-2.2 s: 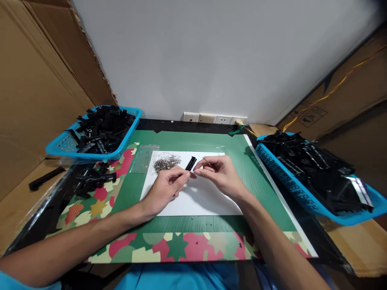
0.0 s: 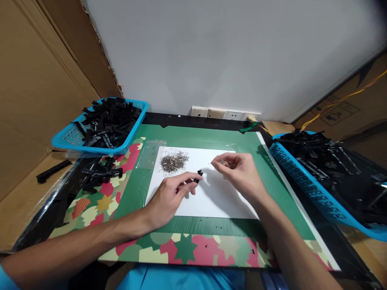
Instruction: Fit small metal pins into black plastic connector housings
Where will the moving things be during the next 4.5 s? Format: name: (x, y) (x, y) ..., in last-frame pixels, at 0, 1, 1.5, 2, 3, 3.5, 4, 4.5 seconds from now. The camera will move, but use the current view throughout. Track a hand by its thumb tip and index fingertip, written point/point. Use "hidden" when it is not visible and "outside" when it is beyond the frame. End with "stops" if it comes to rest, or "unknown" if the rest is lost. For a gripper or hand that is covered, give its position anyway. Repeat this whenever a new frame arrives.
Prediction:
thin metal pin: (215, 163) (206, 171) (205, 172) (206, 174) (208, 158) (208, 160) (205, 179) hidden
left hand: (197, 181)/(201, 182) (198, 183)/(196, 187) (196, 184)/(196, 187) (195, 186)/(196, 188) (196, 188)/(196, 190) (195, 185)/(194, 189) (190, 175)/(191, 179) (196, 185)/(195, 180)
right hand: (212, 163)/(212, 166) (204, 172)/(203, 175) (205, 173)/(202, 175) (204, 174)/(203, 179) (203, 162)/(204, 170) (203, 164)/(204, 171) (203, 180)/(202, 180) outside

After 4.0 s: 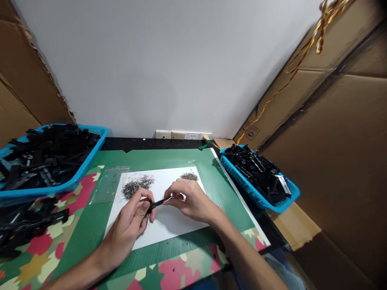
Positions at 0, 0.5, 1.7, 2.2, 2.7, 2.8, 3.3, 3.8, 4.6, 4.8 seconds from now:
black plastic connector housing: hidden hidden hidden (59, 161) (51, 140) (48, 135) (159, 201) (159, 201) (147, 191) (147, 191)
left hand: (152, 198)/(154, 202) (158, 206)/(159, 202) (63, 162)/(65, 158) (67, 161)/(56, 160) unknown
right hand: (166, 200)/(165, 201) (283, 179)/(285, 182) (178, 189)/(177, 193) (191, 180)/(187, 182) (186, 185)/(182, 188) (185, 186)/(182, 188) (185, 185)/(183, 186) (186, 184)/(183, 184) (187, 186)/(184, 189) (187, 184)/(183, 188)

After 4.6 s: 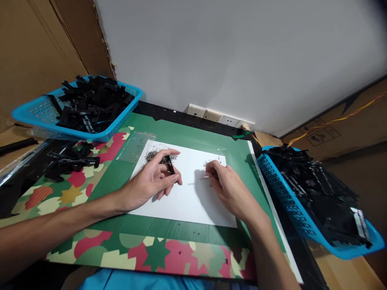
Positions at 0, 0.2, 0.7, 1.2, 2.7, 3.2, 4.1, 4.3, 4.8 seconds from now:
black plastic connector housing: (169, 165) (170, 165) (174, 169) (171, 170) (170, 174) (169, 176) (177, 179) (179, 185) (180, 183)
thin metal pin: hidden hidden hidden (205, 179) (184, 177) (186, 194) (195, 174) (194, 171) (190, 176)
left hand: (180, 174)/(179, 154) (180, 175)/(180, 156) (180, 175)/(179, 182) (179, 174)/(177, 179) (181, 172)/(178, 181) (180, 173)/(170, 182) (182, 183)/(188, 181) (184, 190)/(185, 189) (182, 188)/(184, 185)
right hand: (213, 174)/(208, 176) (213, 172)/(207, 175) (210, 173)/(206, 179) (206, 179)/(203, 182) (183, 176)/(180, 178) (184, 184)/(179, 185) (194, 176)/(193, 181) (192, 179)/(190, 185) (190, 180)/(188, 187)

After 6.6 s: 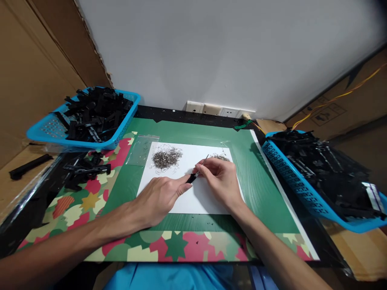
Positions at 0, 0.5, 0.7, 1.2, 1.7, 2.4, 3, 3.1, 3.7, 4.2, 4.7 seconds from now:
black plastic connector housing: (191, 179) (188, 223) (202, 211) (204, 212) (168, 155) (177, 156) (163, 147) (166, 147) (170, 151) stops
left hand: (190, 184)/(195, 176) (190, 220)/(211, 203) (188, 223)/(216, 211) (186, 225)/(212, 218) (178, 172)/(185, 171) (180, 166)/(179, 173) (169, 153)/(171, 162) (172, 155)/(173, 164) (176, 160)/(177, 168) stops
right hand: (199, 164)/(198, 169) (181, 169)/(177, 171) (177, 170)/(173, 172) (176, 169)/(171, 171) (193, 153)/(192, 156) (187, 169)/(184, 169) (199, 157)/(196, 158) (195, 158)/(192, 159) (190, 163)/(190, 164) (195, 163)/(189, 166) (194, 163)/(191, 166)

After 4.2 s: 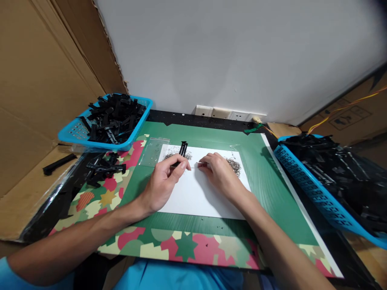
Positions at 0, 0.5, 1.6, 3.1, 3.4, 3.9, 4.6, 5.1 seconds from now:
black plastic connector housing: (182, 153) (183, 154) (193, 164) (191, 160) (191, 162) (195, 164) (194, 171) (197, 174)
thin metal pin: hidden (208, 164) (203, 172) (202, 193) (205, 191) (206, 187) (205, 180) (206, 170)
left hand: (188, 162)/(189, 170) (189, 164)/(189, 171) (195, 171)/(190, 178) (188, 176)/(194, 154) (187, 177)/(194, 158) (188, 171)/(187, 162) (193, 175)/(193, 169) (191, 179)/(192, 173)
right hand: (204, 166)/(198, 168) (204, 165)/(201, 169) (199, 173)/(193, 172) (198, 176)/(191, 177) (197, 176)/(190, 177) (201, 173)/(190, 170) (207, 170)/(199, 174) (209, 168)/(197, 168)

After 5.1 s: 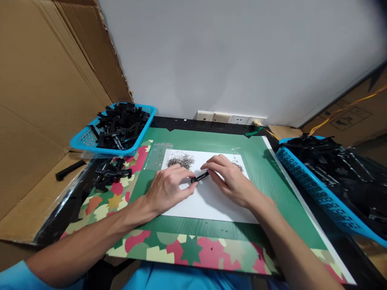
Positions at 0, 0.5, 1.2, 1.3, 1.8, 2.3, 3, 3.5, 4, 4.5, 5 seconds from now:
black plastic connector housing: (200, 177) (198, 180) (198, 182) (197, 182) (206, 170) (310, 171) hidden hidden hidden hidden hidden
black plastic connector housing: hidden hidden hidden hidden hidden hidden hidden hidden hidden (114, 101) (176, 148)
thin metal pin: (208, 174) (208, 163) (203, 167) (201, 168) hidden hidden hidden hidden hidden hidden hidden
left hand: (194, 182)/(196, 177) (194, 184)/(195, 182) (195, 185)/(195, 186) (194, 186)/(195, 185) (194, 175)/(194, 168) (197, 186)/(206, 175) (192, 189)/(206, 186) (154, 137)/(159, 134) (142, 127)/(137, 128) (124, 104)/(122, 103) (173, 147)/(175, 147)
right hand: (211, 172)/(200, 171) (201, 168)/(202, 172) (198, 172)/(199, 180) (198, 173)/(198, 181) (215, 169)/(209, 170) (325, 172)/(318, 171) outside (242, 149)/(237, 149) (207, 173)/(204, 174) (195, 173)/(193, 172) (197, 173)/(194, 174)

